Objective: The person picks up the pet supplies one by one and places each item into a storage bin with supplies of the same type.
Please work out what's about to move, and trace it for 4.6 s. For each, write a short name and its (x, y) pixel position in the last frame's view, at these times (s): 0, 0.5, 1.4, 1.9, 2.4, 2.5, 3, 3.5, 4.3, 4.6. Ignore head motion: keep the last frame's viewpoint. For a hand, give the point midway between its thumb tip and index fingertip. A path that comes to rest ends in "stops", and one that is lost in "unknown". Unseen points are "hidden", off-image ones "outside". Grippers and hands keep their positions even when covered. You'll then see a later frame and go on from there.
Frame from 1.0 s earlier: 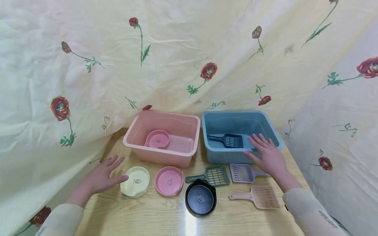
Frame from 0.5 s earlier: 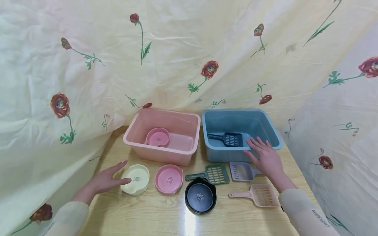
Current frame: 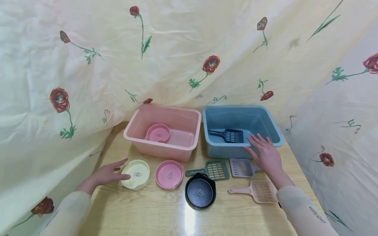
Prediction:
cream pet bowl: (136, 174) (136, 174) (136, 174) (136, 174) (136, 174) (136, 174) (137, 174) (137, 175) (127, 170) (127, 156)
left hand: (134, 168) (132, 167) (133, 168) (135, 167) (139, 166) (139, 166) (136, 167) (136, 168) (129, 158) (131, 143)

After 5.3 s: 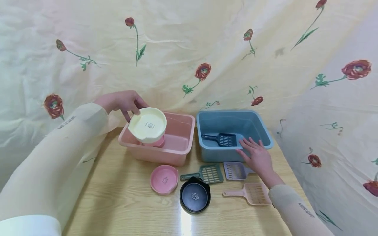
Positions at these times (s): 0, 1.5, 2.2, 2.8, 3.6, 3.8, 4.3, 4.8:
cream pet bowl: (148, 125) (175, 138) (175, 142) (175, 145) stops
left hand: (151, 113) (177, 130) (178, 134) (180, 131) (177, 117) (175, 116) (166, 135) (151, 157)

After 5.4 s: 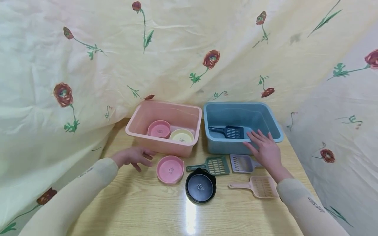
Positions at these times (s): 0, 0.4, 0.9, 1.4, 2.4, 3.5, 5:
pink pet bowl: (171, 170) (171, 170) (170, 169) (170, 170) (168, 172) (153, 134) (160, 125)
left hand: (160, 160) (164, 163) (167, 164) (170, 164) (166, 165) (153, 124) (161, 117)

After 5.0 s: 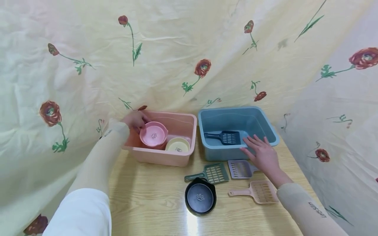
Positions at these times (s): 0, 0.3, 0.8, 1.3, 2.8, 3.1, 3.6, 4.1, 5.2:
left hand: (154, 126) (156, 128) (156, 128) (154, 121) (166, 124) (171, 132) (177, 155) (186, 175) (192, 187)

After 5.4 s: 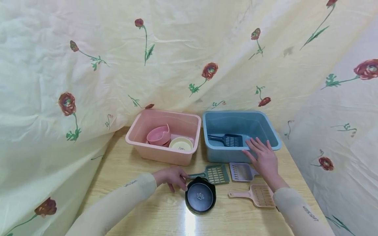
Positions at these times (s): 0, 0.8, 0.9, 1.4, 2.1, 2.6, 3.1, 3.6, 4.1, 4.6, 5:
black pet bowl: (200, 195) (200, 195) (200, 195) (200, 195) (201, 196) (200, 195) (200, 197) (199, 199) (191, 196) (185, 191) (184, 186)
left hand: (194, 185) (197, 185) (197, 185) (200, 185) (200, 184) (199, 184) (198, 185) (196, 187) (189, 183) (184, 176) (182, 171)

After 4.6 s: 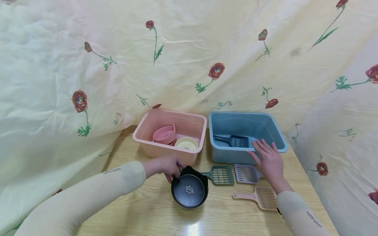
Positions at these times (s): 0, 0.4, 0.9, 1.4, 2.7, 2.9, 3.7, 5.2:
black pet bowl: (190, 189) (188, 184) (186, 178) (178, 156) (176, 129) (178, 130) (187, 141) (185, 144)
left hand: (188, 175) (187, 170) (184, 163) (174, 141) (177, 116) (180, 119) (189, 130) (178, 129)

